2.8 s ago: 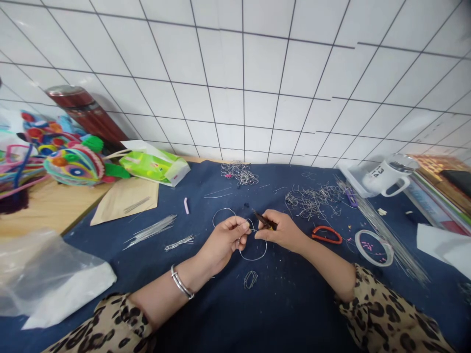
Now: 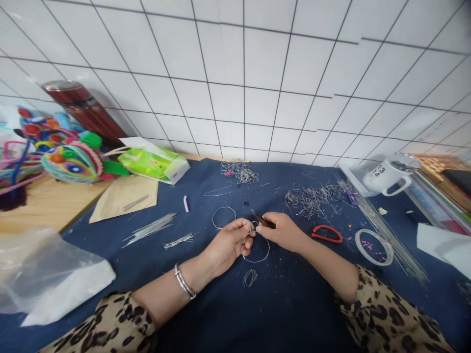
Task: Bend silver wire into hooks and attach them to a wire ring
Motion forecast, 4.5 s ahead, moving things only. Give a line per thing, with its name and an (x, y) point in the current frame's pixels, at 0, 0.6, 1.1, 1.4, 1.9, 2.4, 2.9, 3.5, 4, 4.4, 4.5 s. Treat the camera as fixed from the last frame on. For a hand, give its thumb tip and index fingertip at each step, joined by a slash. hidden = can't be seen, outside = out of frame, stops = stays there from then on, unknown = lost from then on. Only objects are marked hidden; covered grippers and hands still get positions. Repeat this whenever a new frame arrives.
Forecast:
silver wire ring: (255, 246) (251, 248) (244, 240) (244, 239) stops
left hand: (252, 225)/(252, 229) (253, 224)/(251, 229) (243, 217)/(244, 221) (242, 217)/(243, 220) (244, 217)/(245, 221) (246, 219)/(247, 221) (242, 216)/(244, 221) stops

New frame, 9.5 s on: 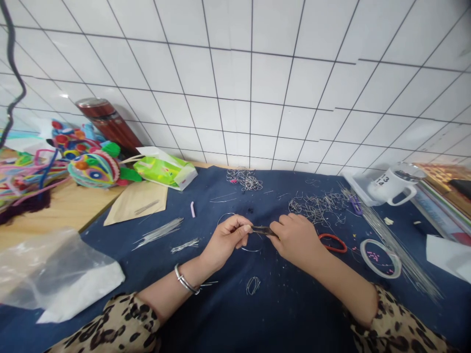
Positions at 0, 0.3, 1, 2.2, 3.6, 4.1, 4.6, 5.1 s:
silver wire ring: (250, 241) (251, 242) (251, 243) (255, 246) (257, 257) (255, 254) (254, 247) (255, 258)
yellow-handled pliers: (268, 231) (268, 232) (267, 234) (295, 245) (251, 344) (246, 351) (275, 276) (285, 259)
left hand: (250, 226)/(251, 228) (251, 227)/(252, 230) (251, 227)/(252, 232) (253, 232)/(256, 232) (258, 241)/(258, 239) (254, 237)/(255, 237) (252, 239)/(253, 235) (256, 245)/(258, 243)
right hand: (271, 234)/(277, 234) (271, 235)/(277, 235) (271, 237)/(276, 237) (293, 226)/(276, 236) outside outside (276, 267)/(264, 292) (276, 264)/(278, 272)

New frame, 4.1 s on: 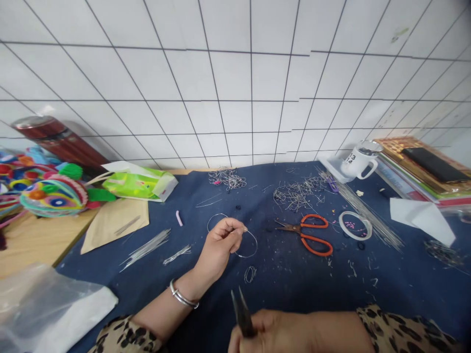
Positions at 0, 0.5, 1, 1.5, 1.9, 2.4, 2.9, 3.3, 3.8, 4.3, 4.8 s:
silver wire ring: (245, 244) (243, 238) (246, 247) (259, 256) (258, 258) (258, 258) (253, 258) (251, 260) (251, 260) (251, 257) (251, 255)
yellow-handled pliers: (246, 324) (265, 258) (273, 242) (277, 244) (275, 245) (275, 247) (273, 246) (273, 249) stops
left hand: (242, 229)/(243, 229) (240, 231)/(241, 227) (245, 236)/(246, 234) (256, 246)/(260, 244) (256, 243)/(259, 243) (254, 240)/(255, 243) (250, 240)/(252, 243) (251, 241)/(253, 245) (252, 240)/(253, 243) (252, 241)/(252, 244) (253, 244)/(254, 247)
right hand: (239, 351)/outside (264, 250)/(258, 274) (265, 248)/(268, 255) (269, 250)/(270, 254) (268, 252)/(269, 257) (265, 253)/(268, 259) (276, 250)/(283, 246) (279, 250)/(284, 246) (277, 249)/(282, 244) (272, 249)/(280, 246) (269, 251)/(278, 249)

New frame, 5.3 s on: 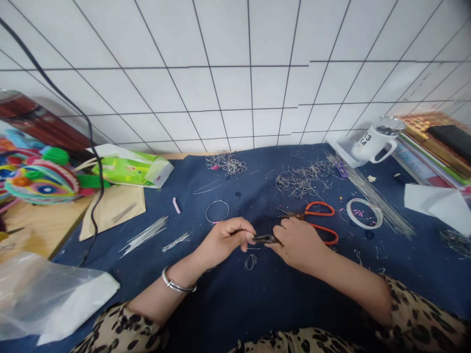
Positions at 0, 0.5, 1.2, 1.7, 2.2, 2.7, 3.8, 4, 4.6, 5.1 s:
silver wire ring: (251, 243) (251, 243) (253, 239) (253, 234) (254, 239) (250, 247) (250, 252) (250, 254) (247, 251) (248, 248)

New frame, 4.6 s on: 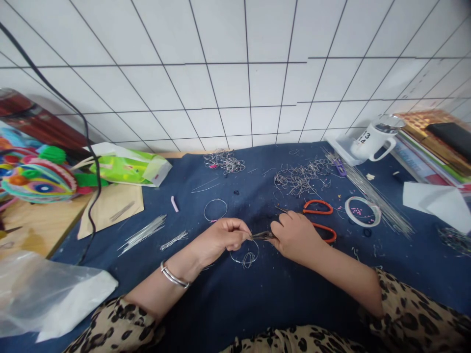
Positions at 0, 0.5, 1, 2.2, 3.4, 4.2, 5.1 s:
left hand: (249, 237)/(249, 238) (249, 232)/(248, 236) (249, 226)/(251, 226) stops

